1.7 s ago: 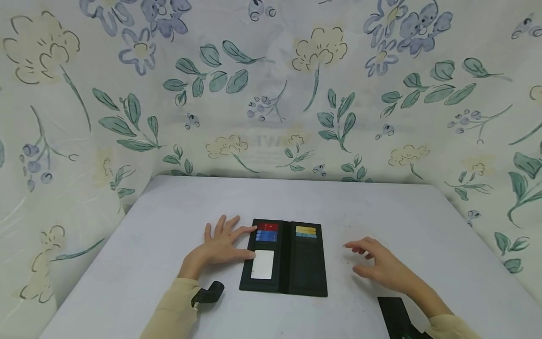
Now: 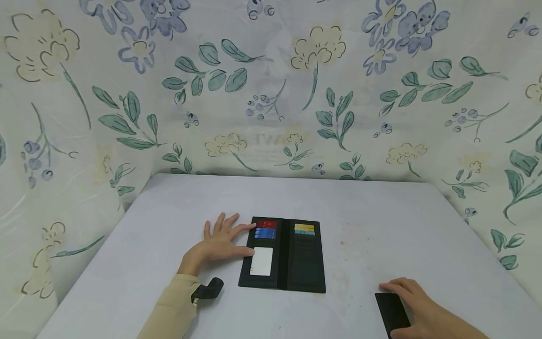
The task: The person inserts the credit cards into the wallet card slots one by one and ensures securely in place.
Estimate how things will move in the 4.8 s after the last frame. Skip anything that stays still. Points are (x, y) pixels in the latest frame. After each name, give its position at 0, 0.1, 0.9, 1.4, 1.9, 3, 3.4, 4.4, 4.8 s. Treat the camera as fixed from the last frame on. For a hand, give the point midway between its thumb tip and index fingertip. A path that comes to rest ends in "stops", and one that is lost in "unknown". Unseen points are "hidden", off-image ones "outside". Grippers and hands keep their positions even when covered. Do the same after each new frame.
black credit card: (395, 316) (395, 316) (399, 314) (395, 300) (371, 258) (321, 221) (306, 225) (304, 228) (303, 229)
right hand: (368, 304) (368, 306) (371, 300) (368, 277) (349, 240) (307, 206) (293, 210) (289, 213) (288, 213)

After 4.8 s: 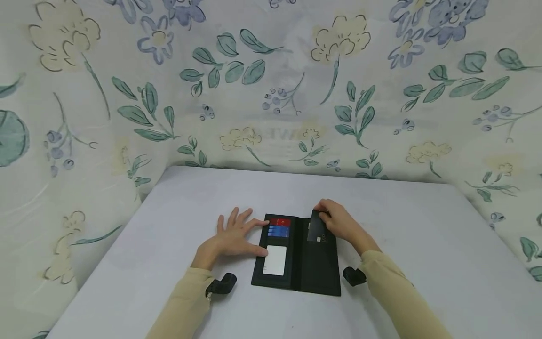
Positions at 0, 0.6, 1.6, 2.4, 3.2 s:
black credit card: (318, 227) (319, 228) (318, 231) (319, 240) hidden
right hand: (303, 211) (304, 212) (299, 221) (296, 246) unknown

